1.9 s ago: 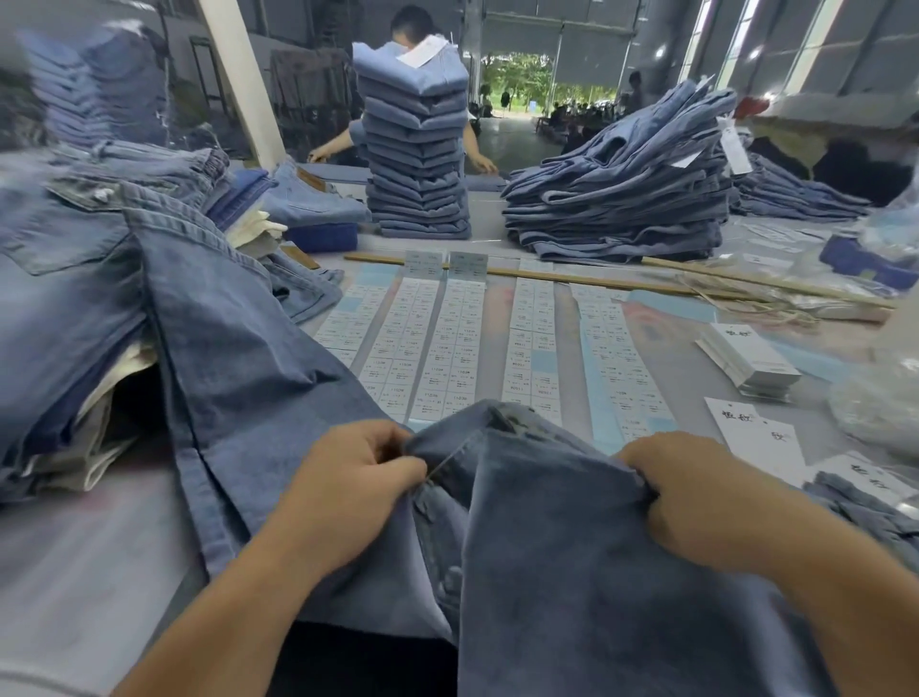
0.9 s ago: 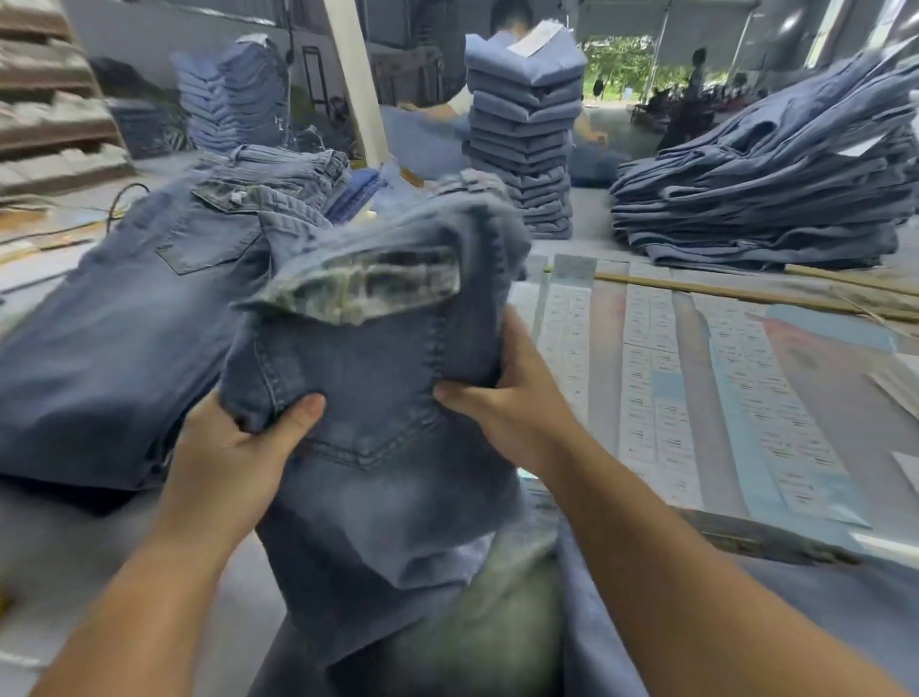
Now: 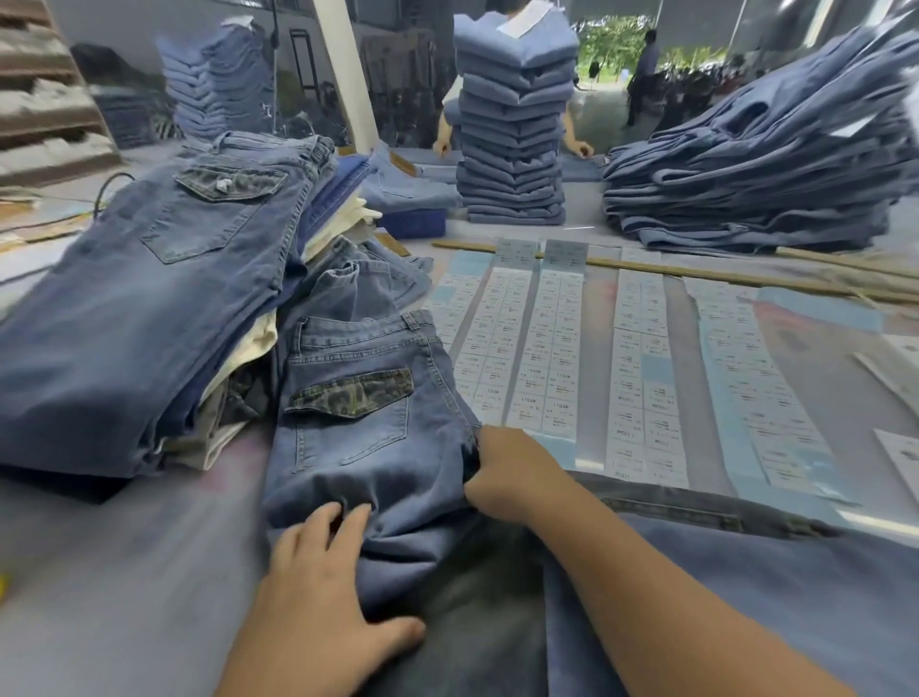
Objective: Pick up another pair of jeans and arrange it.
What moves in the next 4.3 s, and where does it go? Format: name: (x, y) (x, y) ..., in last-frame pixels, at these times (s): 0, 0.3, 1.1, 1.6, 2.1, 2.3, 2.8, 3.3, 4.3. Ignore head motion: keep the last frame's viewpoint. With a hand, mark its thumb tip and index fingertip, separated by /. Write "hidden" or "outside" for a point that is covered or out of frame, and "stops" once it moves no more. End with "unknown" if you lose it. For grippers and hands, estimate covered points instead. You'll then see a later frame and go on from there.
blue jeans with camouflage pocket flap: (373, 453) (364, 452) (403, 496) (393, 478) (385, 441) (416, 415) (479, 493) stops
blue jeans with camouflage pocket flap: (775, 604) (775, 604) (775, 604) (775, 604) (775, 604) (775, 604) outside (766, 642) (863, 659)
left hand: (431, 619)/(371, 484) (353, 543)/(349, 501) (389, 500)/(351, 503) (333, 470)/(308, 483) (306, 434)/(278, 411) (489, 466)/(479, 470) (614, 580)/(566, 550) (441, 559)/(426, 535) (529, 458)/(507, 399)
right hand: (472, 477)/(472, 469) (470, 406)/(473, 422) (462, 462)/(484, 470) (449, 441)/(454, 435) (441, 410)/(463, 370) (493, 444)/(496, 414) (717, 558)/(730, 550) (579, 567)/(576, 500) outside/(751, 620)

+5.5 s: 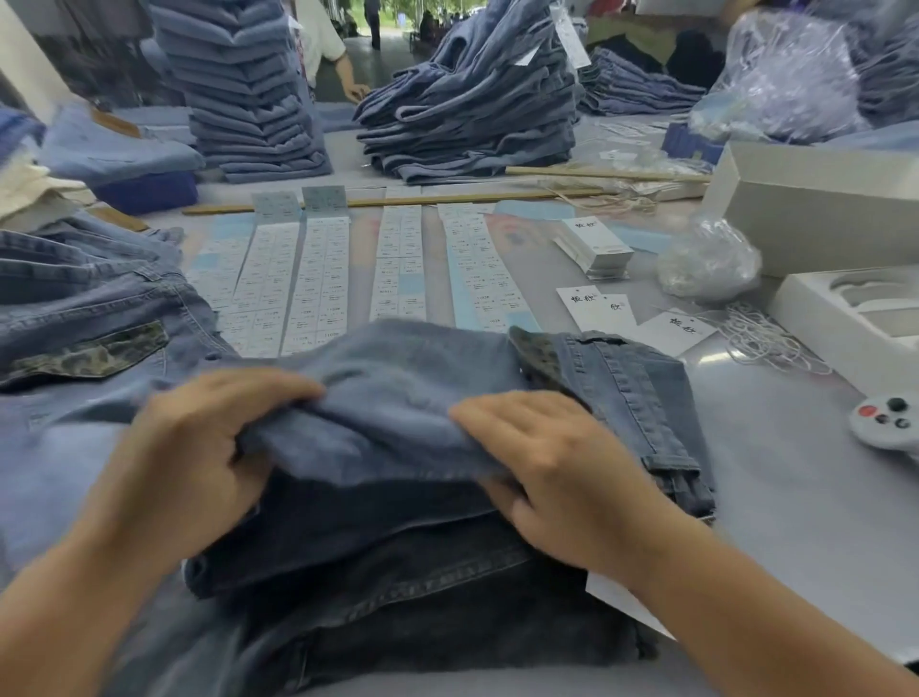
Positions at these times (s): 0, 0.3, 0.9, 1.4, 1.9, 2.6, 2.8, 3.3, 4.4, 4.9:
blue jeans with camouflage pocket flap: (452, 402) (442, 444) (429, 428) (382, 449) (379, 435) (424, 425) (425, 403) (410, 448) (418, 454) (425, 452)
left hand: (260, 442)/(324, 384) (263, 601)/(267, 505) (223, 461)/(205, 412) (141, 513)/(160, 468) (434, 434)/(423, 442) (579, 515)/(558, 453) (523, 504)/(550, 455) (583, 407)/(552, 440) (511, 389)/(518, 410) (551, 388)/(539, 412)
right hand: (493, 466)/(463, 420) (529, 532)/(492, 489) (409, 562)/(400, 462) (431, 540)/(411, 513) (433, 537)/(417, 502) (581, 416)/(571, 357) (575, 410)/(580, 369) (580, 464)/(600, 436) (609, 482)/(598, 434) (728, 476)/(684, 458)

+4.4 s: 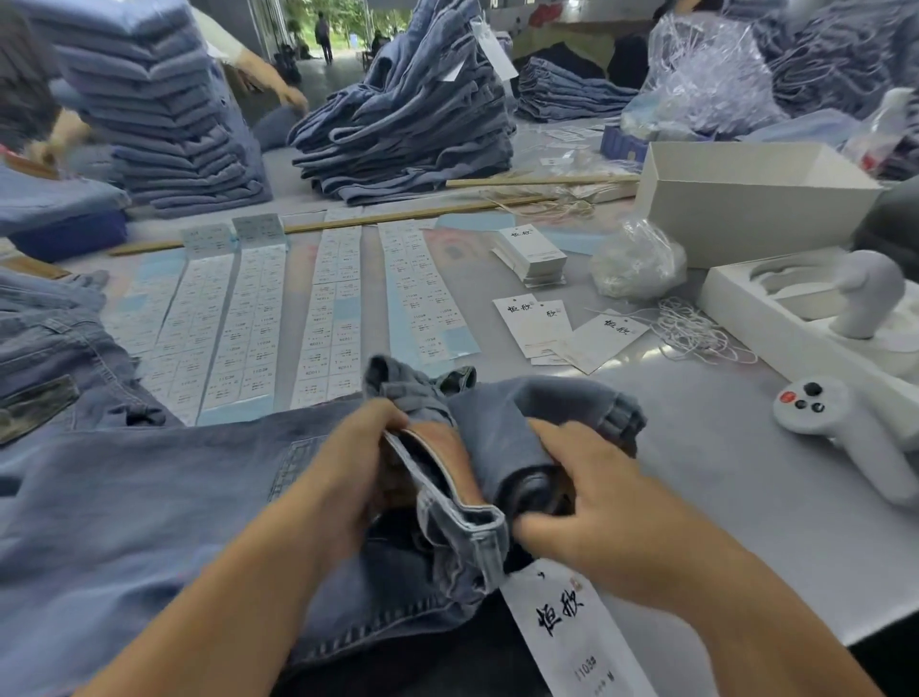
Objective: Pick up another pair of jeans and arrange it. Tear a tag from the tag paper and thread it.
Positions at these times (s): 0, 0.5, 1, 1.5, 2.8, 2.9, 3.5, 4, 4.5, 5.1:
blue jeans with camouflage pocket flap: (280, 510) (300, 502) (285, 504) (280, 517) (275, 521) (274, 516) (288, 513) (311, 477) (394, 457) (394, 457)
label strip with blue backing: (424, 292) (424, 292) (424, 292) (424, 292) (424, 292) (424, 292) (424, 292) (424, 292) (421, 281) (432, 270)
left hand: (417, 418)/(430, 437) (452, 413)/(447, 439) (419, 470)/(453, 458) (440, 439)/(393, 411) (423, 455)/(430, 466) (436, 435)/(445, 462) (448, 432)/(457, 410) (455, 366)/(463, 373) (445, 338)/(434, 345) (458, 322)/(443, 327)
right hand: (509, 509)/(502, 457) (635, 486)/(595, 471) (475, 471)/(484, 449) (483, 443)/(490, 466) (455, 436)/(501, 474) (433, 449)/(487, 473) (464, 392)/(475, 353) (464, 369)/(466, 369) (458, 347)/(471, 339) (460, 320)/(452, 330)

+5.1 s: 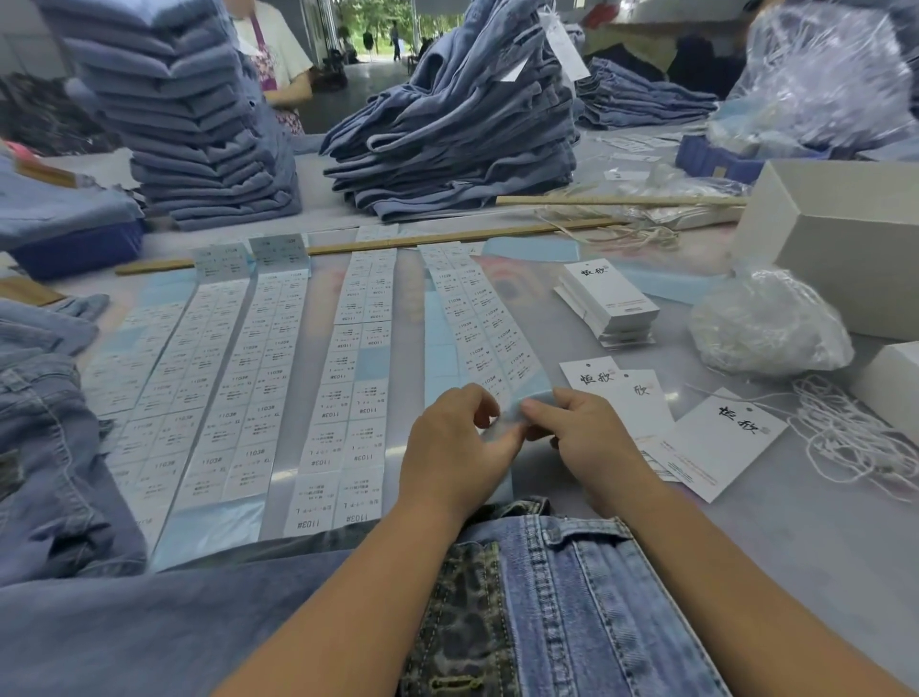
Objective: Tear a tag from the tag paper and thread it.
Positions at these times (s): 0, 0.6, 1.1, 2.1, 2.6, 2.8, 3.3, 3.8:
left hand: (522, 413)/(499, 416) (516, 419)/(508, 440) (515, 421)/(507, 445) (516, 426)/(489, 451) (513, 428)/(494, 451) (510, 435)/(493, 454) (522, 431)/(496, 444) (510, 428)/(499, 448)
right hand: (522, 404)/(512, 420) (517, 413)/(509, 423) (513, 427)/(520, 394) (516, 423)/(516, 397) (516, 426)/(517, 395) (513, 429)/(518, 399) (516, 427)/(518, 405) (514, 418)/(518, 398)

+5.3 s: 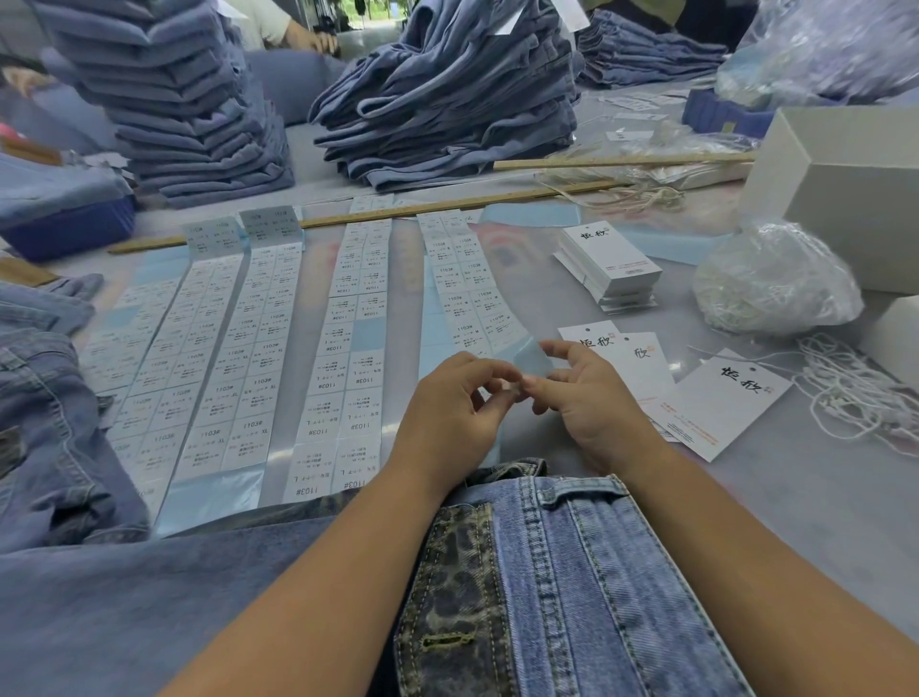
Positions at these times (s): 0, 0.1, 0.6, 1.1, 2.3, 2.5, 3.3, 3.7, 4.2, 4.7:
small printed sticker: hidden hidden hidden hidden (664, 345) (691, 352) (654, 374) (650, 363) (631, 347) (613, 378)
white hang tag with calligraphy: (595, 341) (595, 341) (595, 341) (595, 341) (595, 341) (599, 353) (629, 365) (643, 340) (618, 345) (612, 368)
left hand: (518, 390)/(523, 383) (522, 390)/(524, 383) (524, 397)/(517, 393) (480, 383)/(484, 367) (617, 346)/(592, 348) (613, 367)/(578, 377) (591, 375)/(594, 390) (603, 347)/(606, 369) (577, 354)/(604, 361) (574, 377)/(600, 388)
right hand: (515, 380)/(528, 349) (519, 380)/(529, 347) (522, 383)/(536, 342) (539, 389)/(536, 355) (683, 345)/(688, 360) (709, 348)/(711, 363) (669, 371)/(676, 386) (663, 362)/(669, 375) (649, 342)/(654, 360) (632, 369)/(633, 394)

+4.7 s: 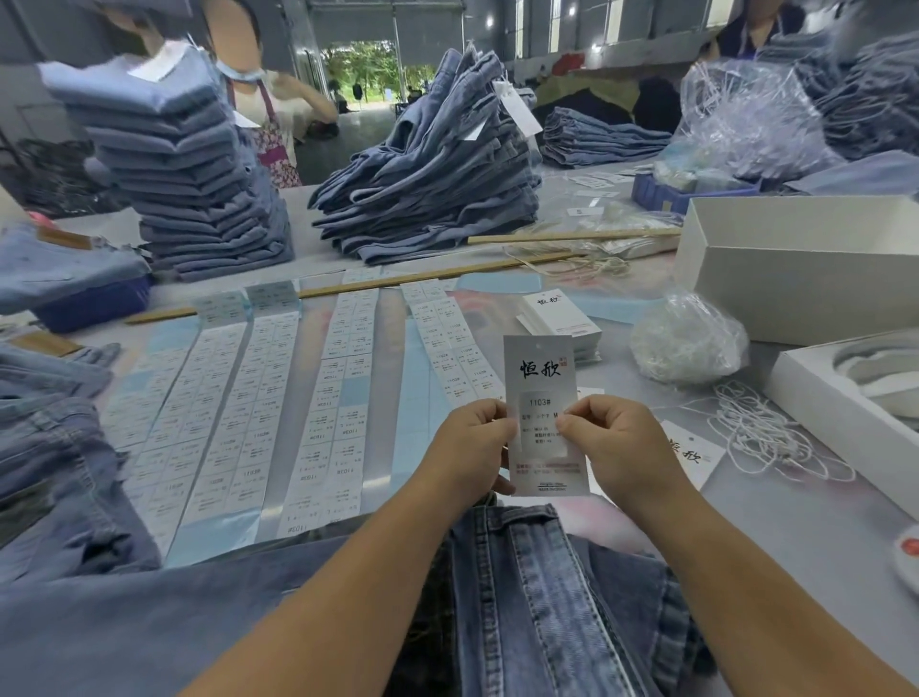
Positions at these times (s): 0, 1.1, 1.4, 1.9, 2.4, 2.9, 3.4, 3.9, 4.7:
small printed sticker: (543, 423) (536, 427) (535, 428) (535, 428) (529, 506) (556, 522) (498, 551) (583, 509) (649, 455)
white hang tag with calligraphy: (544, 415) (534, 418) (536, 419) (535, 415) (529, 497) (556, 511) (506, 539) (587, 499) (646, 450)
left hand: (513, 423)/(533, 431) (516, 419)/(526, 423) (519, 420)/(522, 431) (524, 401)/(541, 406) (527, 427)/(534, 438) (571, 446)/(575, 456) (527, 501)/(534, 494) (607, 463)/(613, 471) (649, 412)/(655, 412)
right hand: (558, 415)/(558, 435) (543, 419)/(552, 442) (535, 420)/(554, 442) (533, 402)/(516, 404) (535, 448)/(526, 465) (573, 477)/(564, 494) (546, 487)/(555, 489) (674, 473)/(669, 496) (735, 442)/(730, 440)

